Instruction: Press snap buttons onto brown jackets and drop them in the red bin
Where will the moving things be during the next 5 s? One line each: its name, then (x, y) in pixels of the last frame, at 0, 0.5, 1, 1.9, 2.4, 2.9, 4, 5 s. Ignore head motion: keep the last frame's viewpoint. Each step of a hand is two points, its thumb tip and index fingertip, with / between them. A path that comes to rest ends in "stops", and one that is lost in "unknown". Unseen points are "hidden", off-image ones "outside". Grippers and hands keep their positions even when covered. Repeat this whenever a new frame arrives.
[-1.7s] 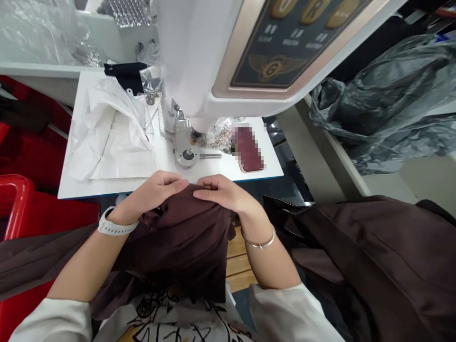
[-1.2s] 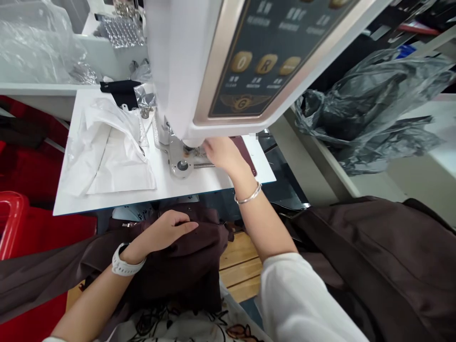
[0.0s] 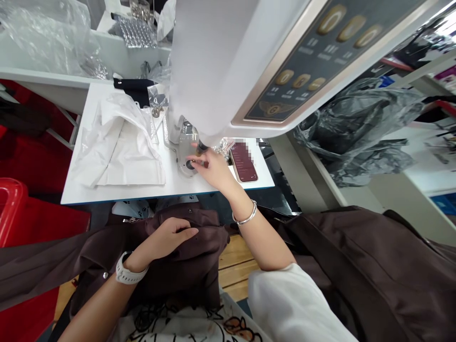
brown jacket: (171, 264) (172, 262) (187, 234) (192, 219) (193, 219) (175, 240) (168, 245) (168, 241)
left hand: (198, 227)/(180, 236) (197, 219)/(181, 230) (199, 169)/(192, 178) (194, 156)/(190, 161) (191, 152)/(188, 160) (188, 253)/(181, 257) (182, 246)/(175, 248) (181, 241)/(177, 243)
right hand: (195, 164)/(190, 148) (204, 167)/(194, 155) (204, 178)/(206, 186) (197, 161)/(196, 161) (199, 161)/(199, 163) (218, 170)/(219, 163) (207, 162)/(207, 150) (211, 139)/(208, 140)

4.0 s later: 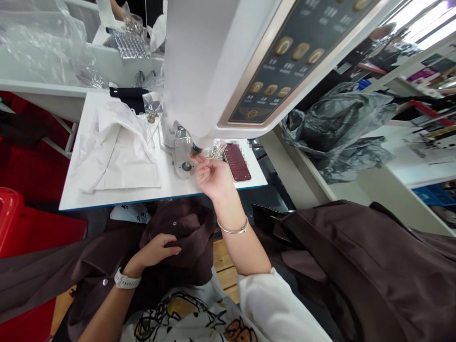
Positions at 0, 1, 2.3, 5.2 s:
brown jacket: (167, 247) (167, 243) (147, 251) (173, 256)
left hand: (182, 247)/(175, 251) (180, 243)/(176, 245) (148, 261)/(158, 234) (179, 262)/(190, 257)
right hand: (202, 164)/(201, 153) (205, 142)/(202, 143) (172, 248)/(165, 248) (221, 279)/(208, 248)

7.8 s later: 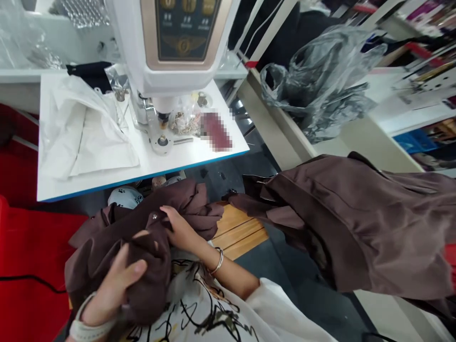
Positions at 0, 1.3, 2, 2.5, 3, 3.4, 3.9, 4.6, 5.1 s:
brown jacket: (142, 242) (159, 234) (146, 226) (156, 224) (163, 194) (162, 186) (163, 190) (162, 193) (154, 220)
left hand: (143, 255)/(152, 229) (186, 217)/(190, 205) (128, 208)/(127, 221) (170, 203)/(154, 210) (160, 146)/(164, 146) (158, 130)/(162, 132) (159, 135)/(161, 136) (158, 135)/(160, 137) (182, 218)/(177, 222)
right hand: (163, 231)/(157, 210) (203, 179)/(202, 189) (172, 161)/(174, 169) (168, 196)/(180, 197) (169, 149)/(172, 153) (165, 134)/(162, 134) (166, 138)/(163, 138) (167, 137)/(164, 140) (190, 213)/(190, 214)

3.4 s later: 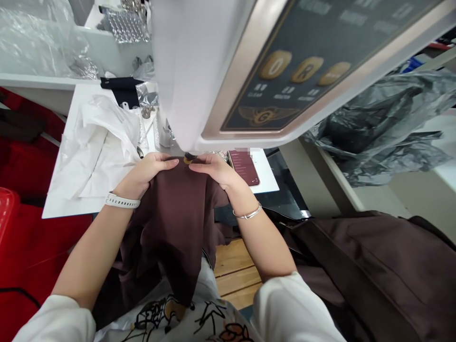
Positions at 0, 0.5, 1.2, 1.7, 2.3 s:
brown jacket: (175, 228) (175, 229) (173, 232) (159, 271) (169, 276)
left hand: (181, 162)/(184, 160) (180, 165)/(182, 162) (179, 163)/(180, 164) (193, 275)/(186, 274) (166, 228)/(166, 219)
right hand: (188, 167)/(184, 164) (188, 168)/(184, 166) (189, 167)/(185, 167) (205, 273)/(203, 270) (206, 312)/(215, 311)

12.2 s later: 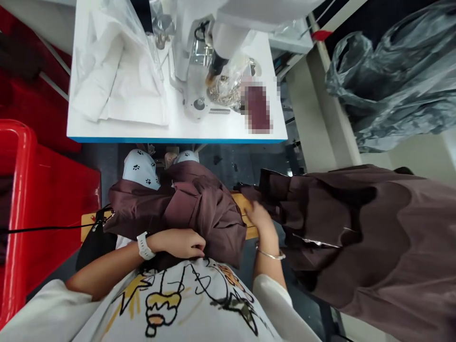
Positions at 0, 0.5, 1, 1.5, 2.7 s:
brown jacket: (189, 209) (192, 213) (184, 206) (181, 199) (174, 197)
left hand: (203, 252)/(197, 256) (190, 192)/(190, 193) (169, 174)/(171, 175) (179, 171)/(183, 170) (174, 176)/(173, 182)
right hand: (240, 185)/(240, 180) (218, 180)/(220, 193) (217, 176)/(219, 159) (189, 175)/(189, 182) (207, 83)/(212, 80)

